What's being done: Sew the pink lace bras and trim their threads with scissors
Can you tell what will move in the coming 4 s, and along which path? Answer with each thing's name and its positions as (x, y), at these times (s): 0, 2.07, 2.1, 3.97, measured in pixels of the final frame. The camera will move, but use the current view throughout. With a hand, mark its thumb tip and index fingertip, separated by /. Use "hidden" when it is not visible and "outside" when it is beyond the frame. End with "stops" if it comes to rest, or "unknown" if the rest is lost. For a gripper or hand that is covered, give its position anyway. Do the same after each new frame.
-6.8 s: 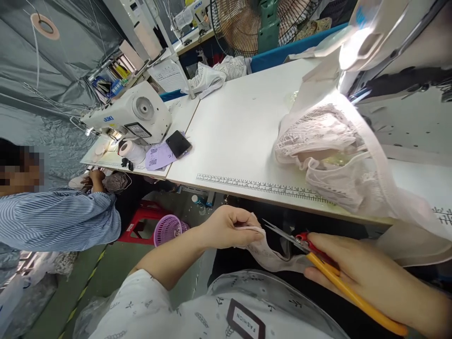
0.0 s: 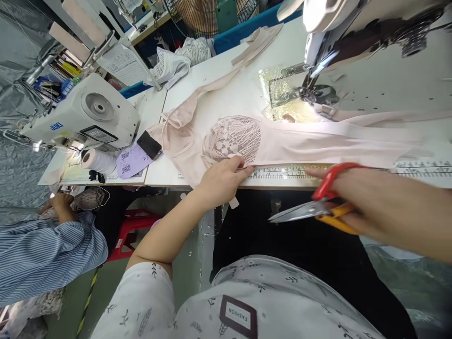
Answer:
red and yellow handled scissors: (326, 205) (413, 128) (414, 130) (312, 173)
right hand: (332, 200)/(314, 190) (400, 142)/(431, 133) (402, 144)/(426, 135) (317, 174)/(329, 175)

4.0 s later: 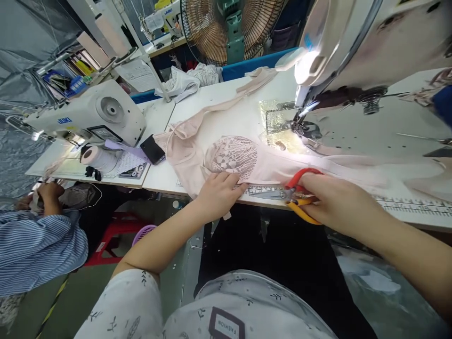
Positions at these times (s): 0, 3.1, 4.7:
red and yellow handled scissors: (297, 195) (262, 208) (261, 188)
pink lace bra piece: (251, 162) (240, 164) (247, 162)
left hand: (236, 192)/(245, 185) (204, 188)/(207, 183) (251, 195)/(248, 187)
right hand: (301, 197)/(310, 199) (264, 202)/(274, 208) (270, 185)/(274, 190)

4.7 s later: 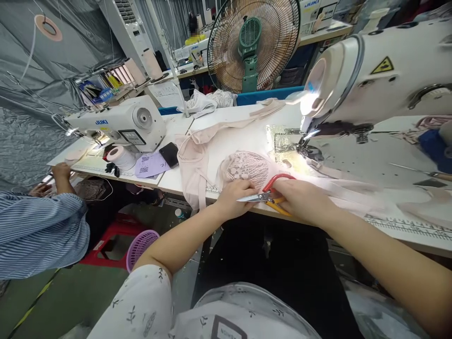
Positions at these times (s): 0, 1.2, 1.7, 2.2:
red and yellow handled scissors: (270, 196) hidden (275, 271) (317, 276)
pink lace bra piece: (258, 172) (290, 279) (245, 278) (255, 274)
left hand: (260, 202)/(257, 196) (262, 252)/(263, 254) (251, 262)/(247, 263) (225, 250)/(225, 252)

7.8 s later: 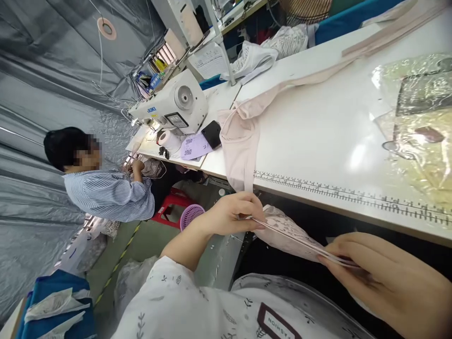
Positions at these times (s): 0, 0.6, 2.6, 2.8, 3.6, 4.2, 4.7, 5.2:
pink lace bra piece: (290, 235) (300, 234) (342, 325) (346, 331) (352, 285) (345, 292) (344, 287) (360, 304)
left hand: (267, 229)/(264, 227) (267, 230)/(270, 231) (270, 323)/(253, 314) outside/(247, 322) (312, 287)/(330, 262) (309, 272)/(309, 265) (317, 268)/(307, 267) (320, 263)/(307, 261)

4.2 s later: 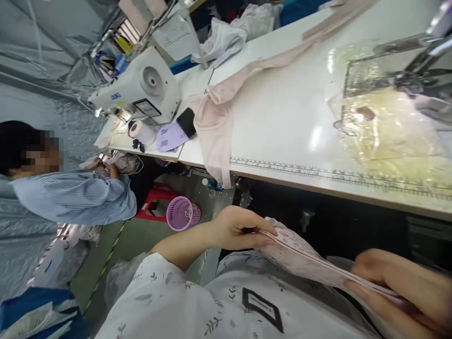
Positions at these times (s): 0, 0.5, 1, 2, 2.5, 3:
pink lace bra piece: (300, 256) (299, 253) (311, 263) (333, 268) (330, 251) (339, 247)
left hand: (273, 245)/(273, 239) (278, 241)/(271, 241) (280, 236)/(271, 236) (300, 244)/(294, 244) (266, 219)/(262, 224) (259, 207)/(256, 210)

